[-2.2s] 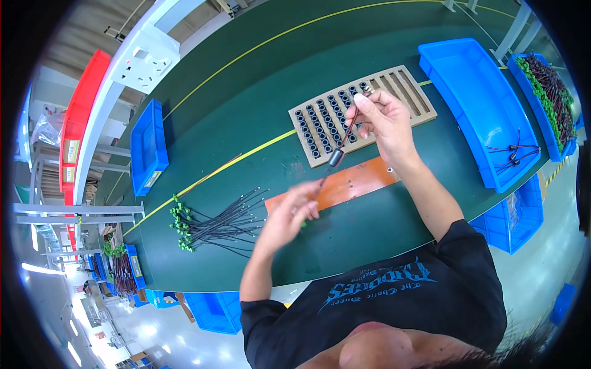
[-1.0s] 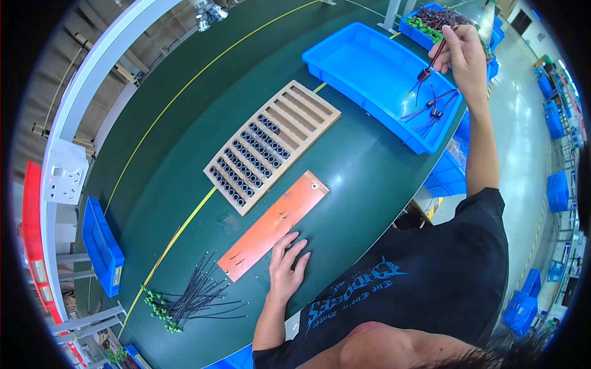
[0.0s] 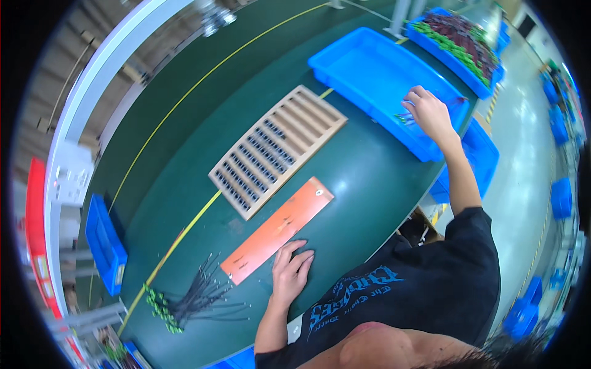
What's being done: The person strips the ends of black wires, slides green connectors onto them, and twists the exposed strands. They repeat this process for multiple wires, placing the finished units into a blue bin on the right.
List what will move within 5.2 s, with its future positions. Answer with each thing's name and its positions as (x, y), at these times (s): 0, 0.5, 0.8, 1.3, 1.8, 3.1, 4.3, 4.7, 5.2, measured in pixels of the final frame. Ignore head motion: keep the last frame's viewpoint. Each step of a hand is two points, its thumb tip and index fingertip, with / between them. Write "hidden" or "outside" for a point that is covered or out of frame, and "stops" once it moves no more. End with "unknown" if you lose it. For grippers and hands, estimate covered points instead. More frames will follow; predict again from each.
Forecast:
red wire with green connector: (175, 244) (175, 244) (171, 253) (180, 257) (177, 265) (123, 321) (266, 255) (261, 253) (259, 255)
black wire with green connector: hidden hidden hidden hidden hidden (119, 332) (255, 268) (250, 268) (250, 269)
black cylindrical ferrite core: hidden hidden hidden hidden hidden (281, 129) (295, 199) (295, 194) (292, 201)
left hand: (311, 259)/(311, 253) (261, 266)/(260, 258) (166, 281)/(164, 271) (178, 262)/(178, 252) (186, 257)/(186, 248) (112, 332)/(107, 327) (298, 227)/(300, 220) (284, 222)/(284, 216) (285, 221)/(285, 214)
right hand: (402, 108)/(407, 104) (287, 127)/(285, 120) (283, 128)/(282, 124) (284, 128)/(283, 125) (281, 128)/(280, 125) (282, 127)/(281, 122) (300, 193)/(289, 203) (299, 185)/(290, 184) (295, 195)/(289, 190)

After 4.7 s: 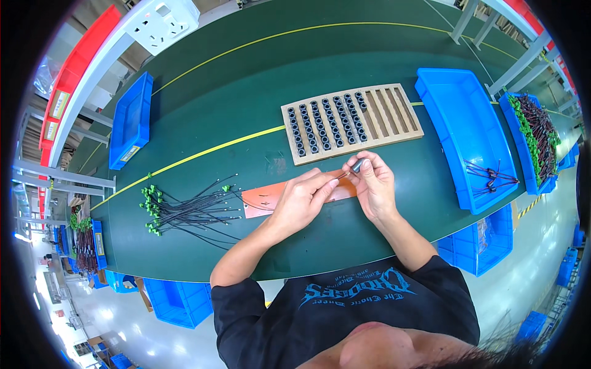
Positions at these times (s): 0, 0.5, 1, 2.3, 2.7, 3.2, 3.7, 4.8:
red wire with green connector: (284, 203) (281, 204) (282, 207) (348, 167) (364, 176) (373, 201) (342, 199) (318, 181)
black wire with green connector: (277, 208) (276, 209) (276, 210) (348, 168) (366, 179) (371, 194) (343, 202) (324, 191)
black cylindrical ferrite core: (357, 166) (350, 171) (338, 182) (327, 177) (331, 189) (306, 215) (309, 210) (295, 194)
left hand: (335, 185)/(336, 180) (335, 185)/(337, 179) (339, 191)/(326, 147) (306, 220)/(307, 197) (305, 227)/(308, 216) (314, 230)/(314, 220) (288, 222)/(290, 212) (259, 202)/(250, 180)
right hand: (366, 161)/(357, 156) (358, 167)/(353, 160) (343, 175)/(331, 162) (328, 179)/(320, 170) (329, 195)/(322, 183) (307, 220)/(299, 211) (303, 217)/(297, 212) (288, 197)/(285, 195)

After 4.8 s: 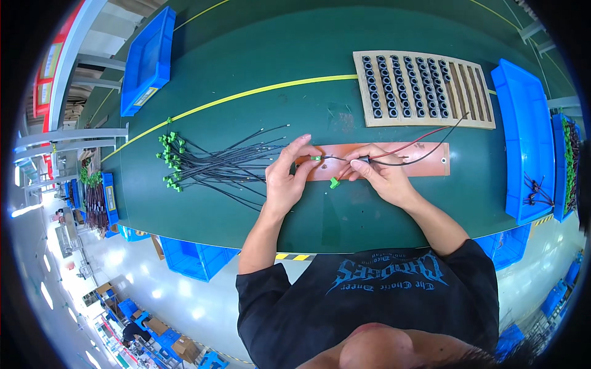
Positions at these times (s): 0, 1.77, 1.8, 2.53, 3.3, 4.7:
red wire with green connector: (392, 152) (390, 176) (390, 175) (380, 149) (387, 132) (367, 163)
black wire with green connector: (397, 164) (397, 163) (397, 164) (385, 150) (377, 126) (367, 161)
left hand: (312, 162)/(308, 136) (313, 173)/(316, 163) (313, 173)/(316, 164) (314, 169)/(316, 160) (340, 191)/(358, 177) (355, 133)/(357, 124)
right hand: (355, 164)/(349, 160) (349, 171)/(345, 159) (349, 172)/(344, 160) (356, 168)/(348, 155) (349, 160)/(348, 151) (379, 164)/(379, 153)

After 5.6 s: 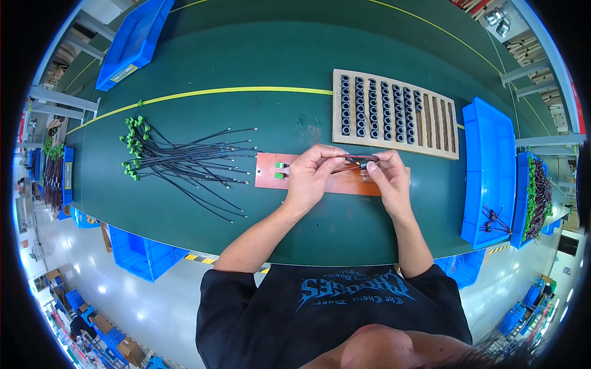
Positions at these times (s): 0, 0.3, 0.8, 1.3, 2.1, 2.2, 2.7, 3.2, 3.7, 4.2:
red wire with green connector: (353, 159) (356, 168) (359, 178) (361, 182) (363, 169) (367, 168) (362, 188) stops
black wire with green connector: (353, 157) (356, 166) (359, 179) (361, 184) (364, 167) (367, 166) (361, 191) (351, 189) (354, 195) (357, 191)
black cylindrical ferrite core: (364, 165) (370, 165) (364, 167) (362, 169) (355, 168) (356, 168) (360, 173) (352, 174) (356, 171) (354, 176)
left hand: (337, 158)/(339, 154) (340, 169)/(343, 168) (348, 172)/(352, 170) (347, 173)/(349, 174) (347, 174)/(344, 166) (346, 175)/(344, 167) (356, 194)/(353, 177) (362, 191)/(359, 169) (360, 172)/(363, 170) (357, 186)/(359, 176)
right hand: (369, 165)/(372, 159) (371, 166)/(377, 162) (367, 169)/(377, 170) (365, 176)/(371, 171) (381, 167)/(380, 163) (387, 164)/(387, 159) (375, 167)/(373, 163) (369, 169)/(368, 165) stops

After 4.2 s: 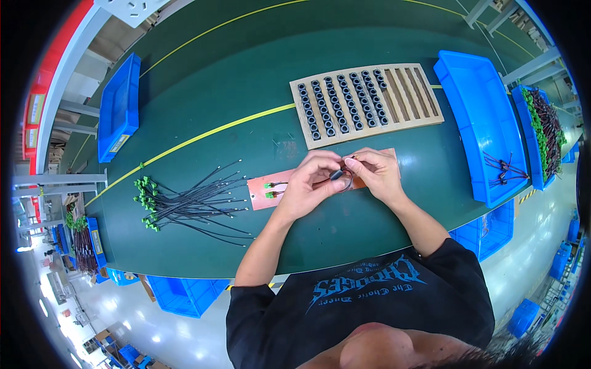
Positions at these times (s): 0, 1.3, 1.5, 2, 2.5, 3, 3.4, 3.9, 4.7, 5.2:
red wire with green connector: (345, 185) (343, 172) (345, 170) (347, 170) (346, 174) (344, 174) (346, 174) (350, 167) (349, 168) (345, 174)
black wire with green connector: (345, 187) (343, 171) (345, 169) (347, 169) (346, 173) (344, 173) (346, 173) (350, 165) (350, 166) (345, 174)
left hand: (342, 184)/(342, 173) (337, 183)/(330, 173) (328, 185)/(328, 179) (327, 181)/(336, 168) (330, 180)/(334, 176) (335, 183)/(334, 175) (336, 184)/(333, 178) (356, 166)/(355, 167) (354, 166)/(354, 167) (336, 167)/(335, 162)
right hand: (348, 163)/(345, 160) (371, 159)/(373, 164) (369, 161)/(372, 165) (367, 170)/(367, 170) (368, 165)/(372, 167) (365, 166)/(363, 164) (372, 157)/(362, 160) (372, 158)/(360, 159) (366, 162)/(361, 163) (366, 167)/(369, 166)

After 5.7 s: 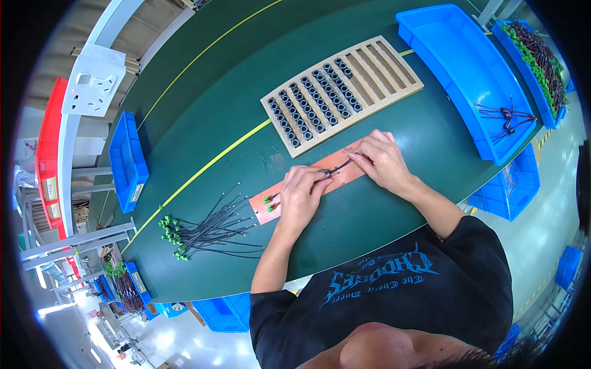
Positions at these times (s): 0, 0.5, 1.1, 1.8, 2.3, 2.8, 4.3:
red wire with green connector: (334, 170) (332, 173) (337, 170) (335, 171) (333, 173) (313, 162) (315, 132)
black wire with green connector: (334, 169) (332, 173) (337, 169) (335, 170) (333, 172) (313, 161) (314, 132)
black cylindrical ferrite core: (325, 173) (326, 178) (331, 173) (328, 174) (327, 176) (307, 172) (319, 147)
left hand: (328, 182)/(322, 175) (327, 182)/(318, 176) (335, 178)/(328, 169) (355, 158)/(352, 158) (358, 155)/(353, 161) (322, 174)/(323, 166) (323, 151)/(327, 148)
right hand: (353, 157)/(359, 155) (359, 152)/(366, 152) (363, 149)/(371, 149) (361, 148)/(369, 149) (361, 146)/(368, 148) (335, 118)/(327, 121) (294, 74)/(288, 89)

